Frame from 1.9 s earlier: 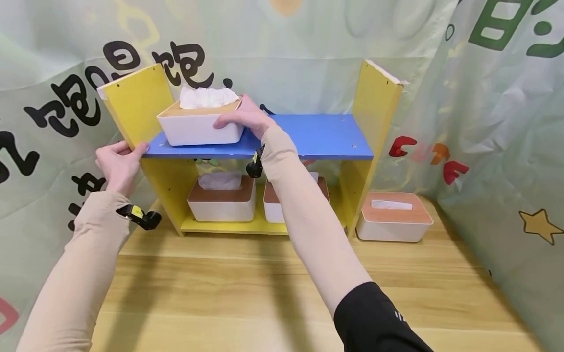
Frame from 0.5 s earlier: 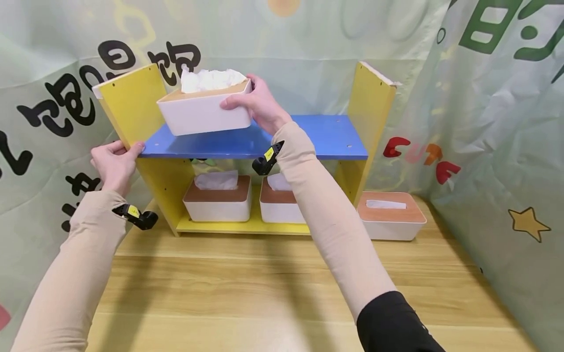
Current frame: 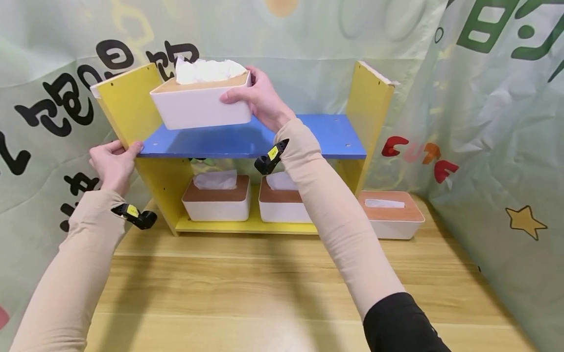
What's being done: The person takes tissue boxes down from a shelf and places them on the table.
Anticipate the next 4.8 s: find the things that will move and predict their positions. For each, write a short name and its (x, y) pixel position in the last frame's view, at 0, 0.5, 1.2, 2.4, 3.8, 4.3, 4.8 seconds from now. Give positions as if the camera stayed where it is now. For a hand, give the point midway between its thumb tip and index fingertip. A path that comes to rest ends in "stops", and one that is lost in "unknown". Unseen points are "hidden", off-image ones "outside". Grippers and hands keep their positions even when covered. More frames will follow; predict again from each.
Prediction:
white tissue box with light bamboo lid: (203, 100) (210, 100) (220, 109) (265, 146) (305, 190) (313, 203) (319, 214)
right hand: (230, 83) (238, 83) (253, 93) (303, 131) (336, 180) (344, 195) (349, 206)

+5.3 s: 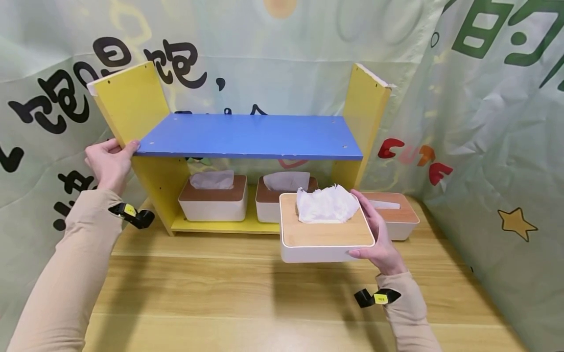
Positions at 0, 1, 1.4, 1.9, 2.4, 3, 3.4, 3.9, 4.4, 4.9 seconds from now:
white tissue box with light bamboo lid: (325, 226) (350, 237) (359, 247) (368, 254) (366, 260) (366, 263) (364, 264) (364, 263) (376, 262) (386, 263)
right hand: (354, 220) (376, 233) (386, 241) (395, 248) (393, 254) (393, 259) (393, 262) (390, 249) (401, 247) (412, 248)

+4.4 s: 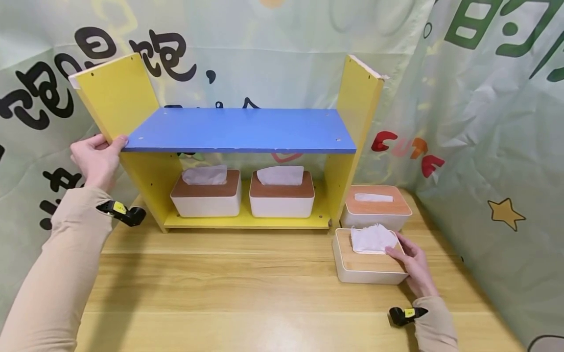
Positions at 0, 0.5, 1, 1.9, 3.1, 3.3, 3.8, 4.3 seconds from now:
white tissue box with light bamboo lid: (370, 255) (380, 255) (384, 256) stops
right hand: (395, 240) (405, 240) (409, 241) stops

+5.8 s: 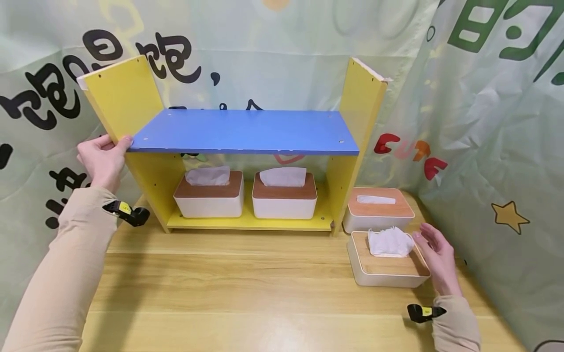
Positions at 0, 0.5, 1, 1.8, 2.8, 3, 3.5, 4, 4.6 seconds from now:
right hand: (425, 229) (412, 215) (381, 210) (333, 208) (313, 196) (311, 193) (310, 192) stops

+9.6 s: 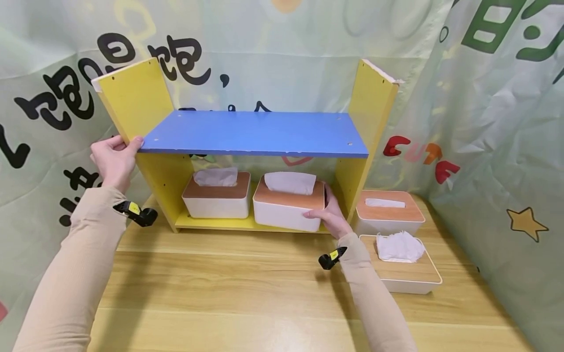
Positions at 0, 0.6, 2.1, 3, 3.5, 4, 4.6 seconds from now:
white tissue box with reddish wood lid: (288, 202) (288, 209) (297, 245) (301, 251) stops
right hand: (320, 196) (320, 203) (327, 240) (330, 246) stops

